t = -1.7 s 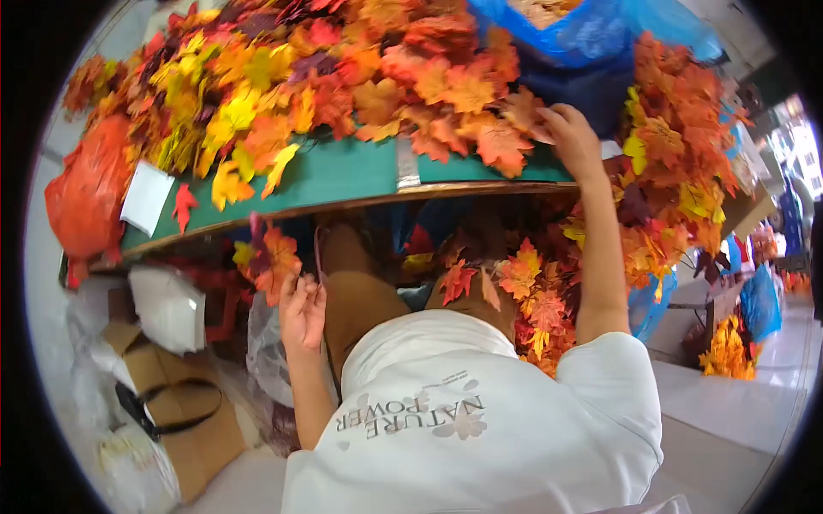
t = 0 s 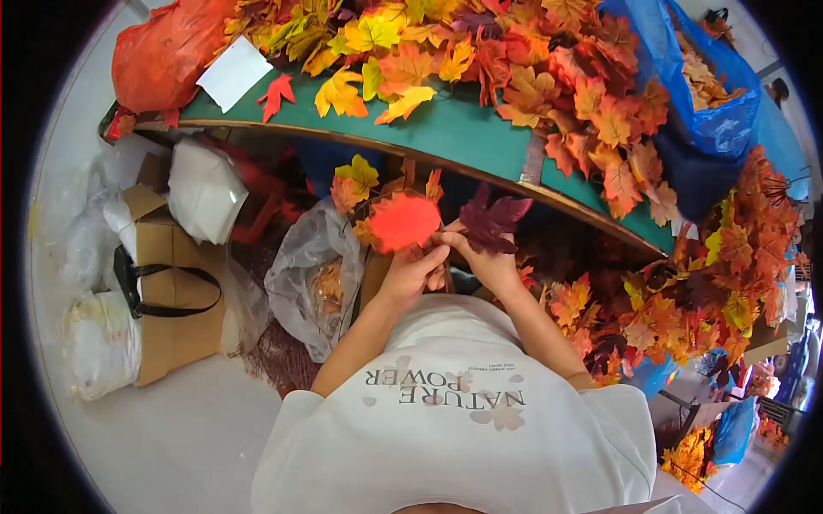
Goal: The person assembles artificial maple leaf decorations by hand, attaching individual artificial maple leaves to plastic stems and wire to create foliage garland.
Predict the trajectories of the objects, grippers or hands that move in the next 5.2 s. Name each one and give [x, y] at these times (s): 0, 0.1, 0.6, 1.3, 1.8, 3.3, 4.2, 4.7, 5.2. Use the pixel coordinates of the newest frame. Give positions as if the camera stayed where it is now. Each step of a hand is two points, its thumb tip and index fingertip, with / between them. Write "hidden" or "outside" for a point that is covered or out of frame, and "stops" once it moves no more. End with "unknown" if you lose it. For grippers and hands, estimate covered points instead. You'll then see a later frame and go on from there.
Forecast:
wire garland stem with maple leaves: [366, 206] [370, 203] [370, 208] [357, 205] [360, 202] [361, 210] [362, 185] [335, 196] [360, 203]
red maple leaf: [404, 221] [407, 203] outside [573, 8] stops
dark purple maple leaf: [491, 218] [494, 211] [644, 47] [514, 20] stops
yellow maple leaf with orange tips: [406, 104] [406, 104] [406, 104] [424, 102] [500, 172] [485, 183] [464, 145] [432, 150] [404, 164]
small yellow-orange maple leaf: [457, 60] [457, 60] [457, 60] [457, 60] [425, 132] [424, 156] [384, 139] [348, 154] [348, 161]
orange maple leaf: [405, 68] [405, 68] [405, 68] [406, 69] [522, 138] [526, 170] [679, 27] hidden hidden
left hand: [444, 249]/[448, 244] [444, 241]/[447, 239] [431, 234]/[440, 228] [422, 209]/[429, 203] [442, 194]/[428, 172] [443, 200]/[435, 180] [408, 183]/[409, 173] [386, 189]/[386, 175] [405, 217]/[408, 207]
right hand: [452, 230]/[456, 226] [450, 224]/[452, 225] [632, 50]/[629, 36] [466, 98]/[467, 94] [464, 169]/[461, 170] [453, 191]/[453, 187] [617, 10]/[579, 0] [420, 234]/[417, 224] [426, 233]/[422, 224]

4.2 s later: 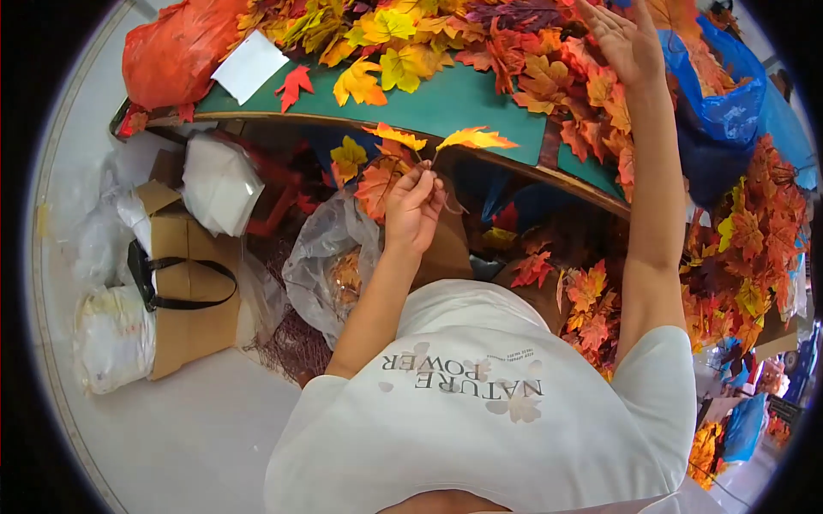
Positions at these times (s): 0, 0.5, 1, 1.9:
wire garland stem with maple leaves: [377, 180] [351, 192] [376, 197] [361, 179]
yellow maple leaf with orange tips: [475, 137] [443, 143] [417, 159] [345, 140]
small yellow-orange maple leaf: [396, 135] [361, 150] [359, 157] [381, 165]
left hand: [421, 176]/[422, 167] [400, 183]/[400, 170] [420, 210]/[422, 200] [385, 195]/[390, 180]
right hand: [613, 2]/outside [436, 225]/[432, 215] [441, 224]/[437, 216] [676, 173]/[672, 162]

